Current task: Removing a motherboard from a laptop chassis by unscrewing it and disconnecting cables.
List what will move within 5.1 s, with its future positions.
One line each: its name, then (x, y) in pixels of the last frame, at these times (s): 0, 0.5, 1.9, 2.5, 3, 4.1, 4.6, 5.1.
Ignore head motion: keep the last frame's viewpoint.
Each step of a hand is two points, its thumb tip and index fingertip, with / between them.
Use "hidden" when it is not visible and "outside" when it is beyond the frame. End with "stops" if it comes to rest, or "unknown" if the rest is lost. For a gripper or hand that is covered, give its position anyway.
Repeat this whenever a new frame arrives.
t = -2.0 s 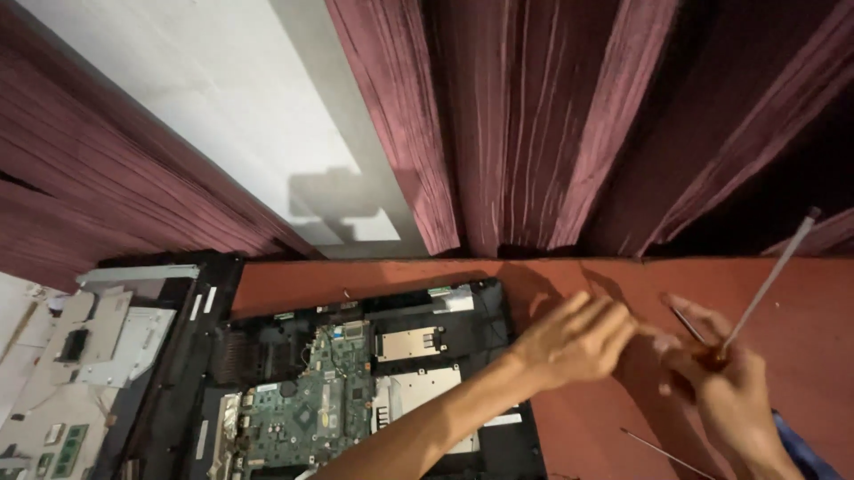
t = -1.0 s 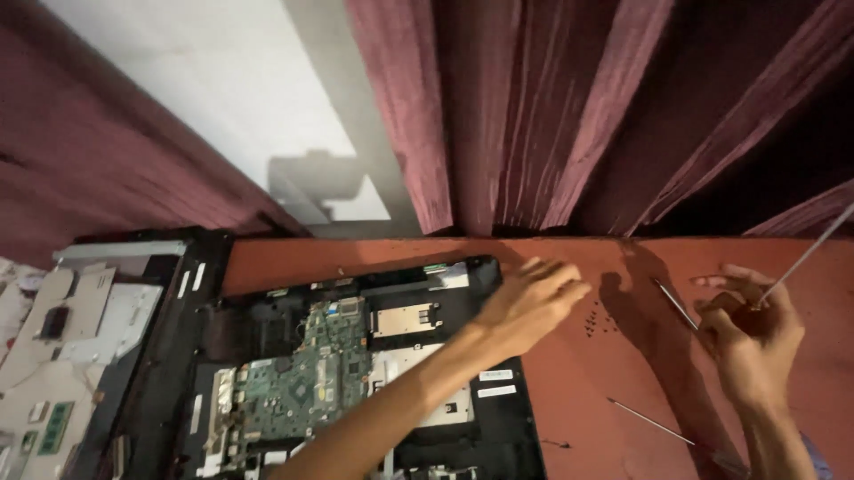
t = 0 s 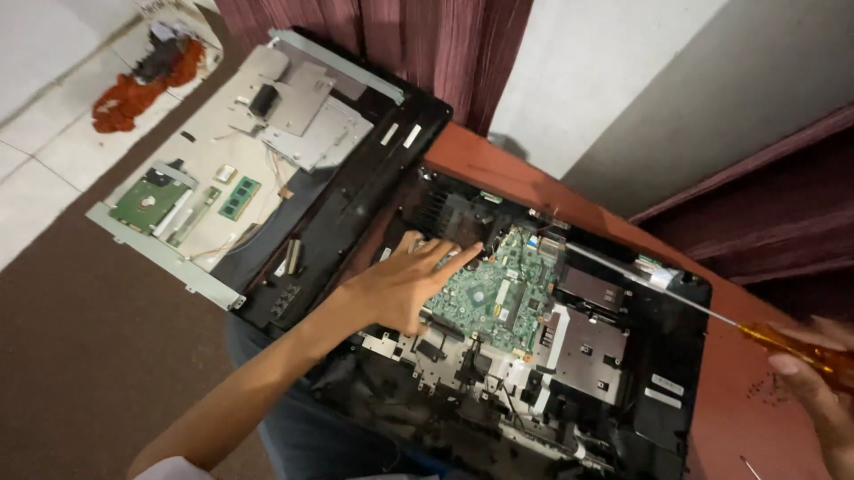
orange-handled screwdriver: (727, 321) (762, 326) (539, 300) (536, 301) (640, 268) (577, 169) (564, 167) (567, 163)
left hand: (427, 336)/(480, 246) (450, 348)/(486, 250) (459, 334)/(495, 237) (458, 338)/(494, 241) (484, 349)/(484, 240) (530, 223)/(542, 214) (571, 197)/(590, 171) (582, 191)/(583, 166)
right hand: (766, 348)/(764, 323) (751, 375)/(794, 359) (545, 317)/(553, 299) (545, 319)/(549, 300) (654, 304)/(670, 280) (573, 161)/(604, 132) (572, 183)/(568, 151) (614, 144)/(574, 132)

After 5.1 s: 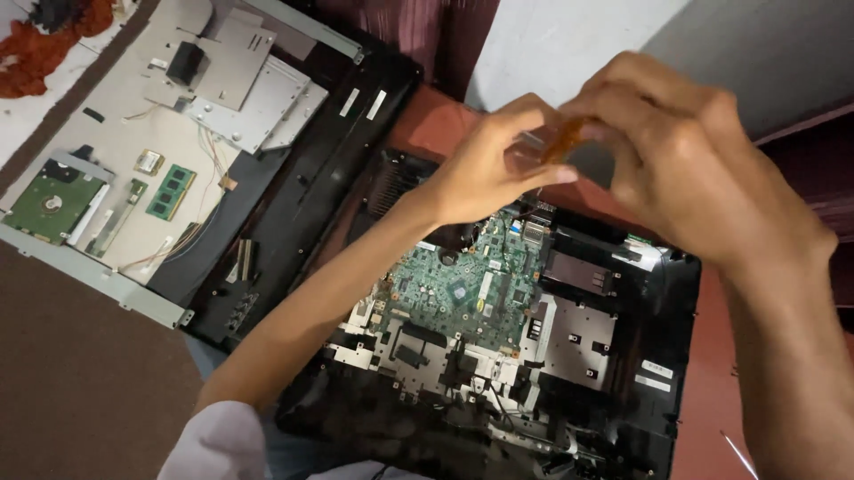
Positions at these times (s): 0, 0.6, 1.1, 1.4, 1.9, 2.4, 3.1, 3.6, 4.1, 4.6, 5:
orange-handled screwdriver: (556, 147) (568, 139) (566, 142) (559, 142) (565, 140) (551, 160) (673, 223) (830, 304) (789, 312) (830, 343) (787, 342)
left hand: (573, 177)/(574, 147) (585, 177)/(579, 146) (577, 169)/(585, 135) (575, 163)/(581, 107) (582, 172)/(552, 156) (529, 183)/(543, 144) (503, 184)/(511, 171) (661, 303)/(681, 268) (645, 336)/(669, 342) (523, 328)/(533, 317) (510, 318)/(518, 312)
right hand: (617, 126)/(568, 112) (562, 143)/(568, 101) (614, 119)/(569, 114) (624, 118)/(556, 128) (533, 151)/(554, 99) (555, 137)/(559, 120) unknown

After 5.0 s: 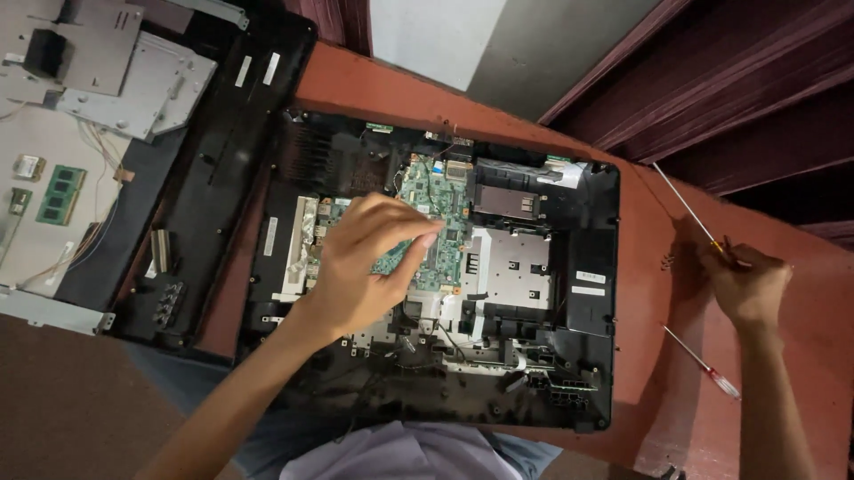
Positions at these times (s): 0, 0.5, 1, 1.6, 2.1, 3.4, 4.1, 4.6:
orange-handled screwdriver: (705, 231) (782, 213) (585, 196) (569, 203) (568, 202) (548, 199) (572, 218) (538, 234)
green motherboard: (430, 240) (430, 240) (388, 239) (386, 238) (385, 241) (387, 232) (378, 233) (374, 229)
left hand: (434, 238)/(438, 227) (395, 265)/(412, 170) (335, 293)/(389, 188) (315, 282)/(394, 194) (334, 308)/(393, 207) (328, 309)/(373, 222) (323, 316)/(366, 232) (326, 311)/(378, 232)
right hand: (711, 246)/(725, 275) (754, 236)/(769, 237) (577, 223)/(583, 229) (558, 227)/(558, 219) (557, 225)/(557, 218) (540, 226)/(546, 217) (563, 245)/(575, 236) (511, 259)/(514, 239)

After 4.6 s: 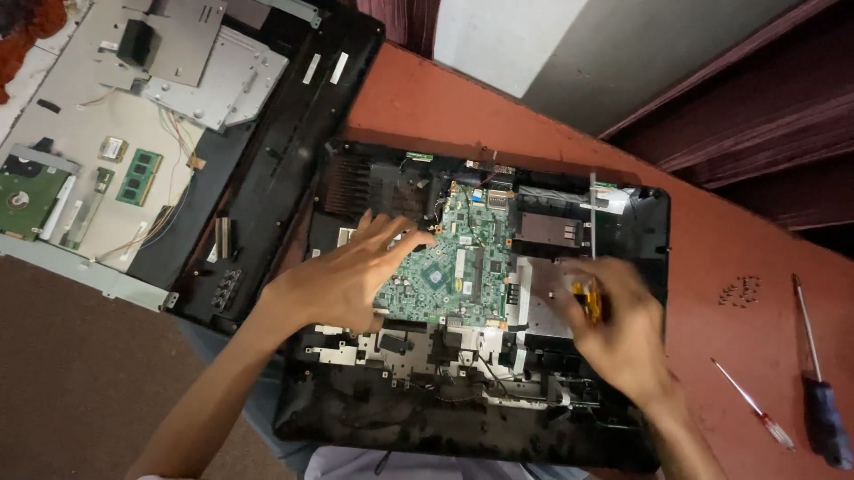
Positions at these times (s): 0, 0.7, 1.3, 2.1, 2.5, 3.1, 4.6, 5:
orange-handled screwdriver: (592, 264) (580, 280) stops
left hand: (371, 323)/(430, 250) (369, 316)/(421, 254) (367, 318)/(420, 259) (377, 325)/(423, 262) (376, 326)/(419, 267) (386, 327)/(425, 269) (382, 319)/(429, 258) (377, 323)/(417, 270)
right hand: (564, 292)/(570, 270) (509, 243)/(509, 251) (512, 244)/(509, 254) (514, 243)/(509, 251) (512, 242)/(507, 249) (532, 223)/(520, 221) (520, 225)/(517, 219) (524, 224)/(516, 213)

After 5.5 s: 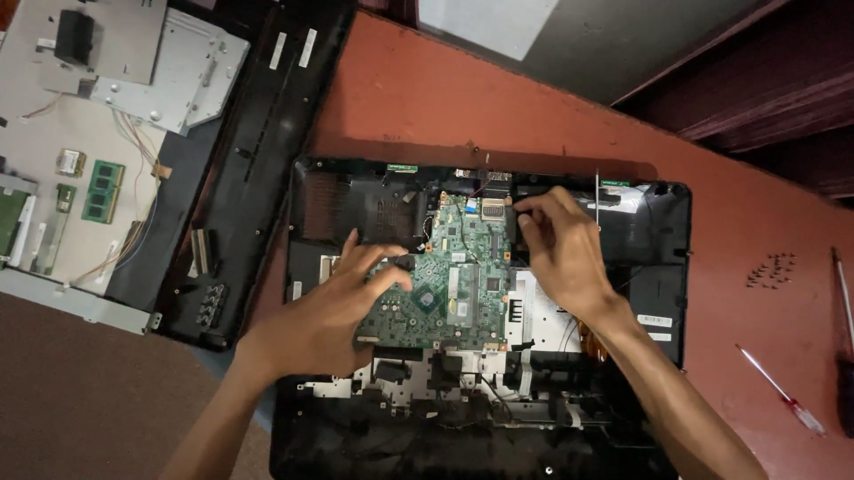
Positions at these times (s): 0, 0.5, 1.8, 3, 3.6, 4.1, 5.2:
left hand: (365, 351)/(399, 300) (370, 350)/(406, 292) (380, 358)/(400, 303) (372, 355)/(389, 300) (394, 376)/(398, 305) (400, 380)/(399, 298) (398, 384)/(402, 300)
right hand: (527, 221)/(517, 212) (523, 215)/(516, 210) (518, 212)/(514, 209) (512, 220)/(507, 212) (511, 219)/(506, 208) (511, 220)/(507, 213) (492, 188)/(465, 166)

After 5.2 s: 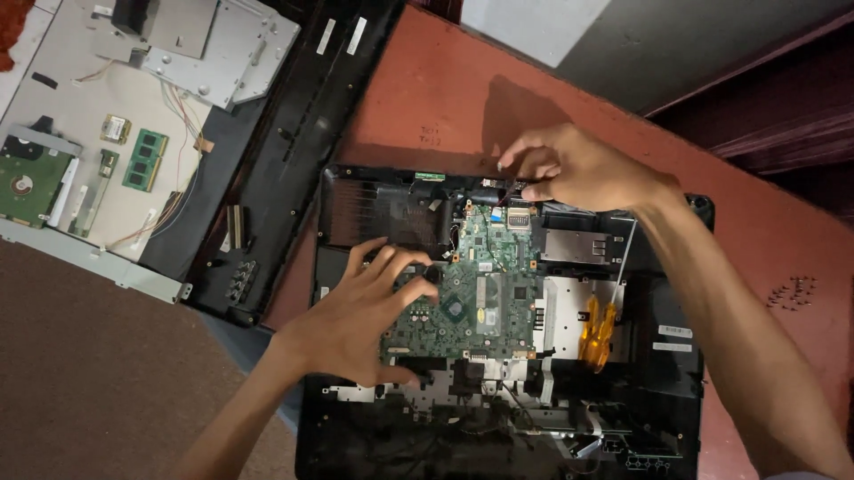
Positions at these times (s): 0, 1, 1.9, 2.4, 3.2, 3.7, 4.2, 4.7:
green motherboard: (464, 293) (466, 290) (467, 291) (466, 290) (472, 286) stops
left hand: (424, 382)/(434, 301) (435, 376)/(439, 295) (424, 370)/(440, 295) (430, 374)/(442, 291) (448, 367)/(457, 280) stops
right hand: (528, 196)/(502, 171) (538, 199)/(502, 160) (542, 195)/(506, 164) (541, 193)/(503, 169) (537, 224)/(518, 167) (533, 230)/(524, 173) (536, 231)/(525, 172) (556, 219)/(524, 190)

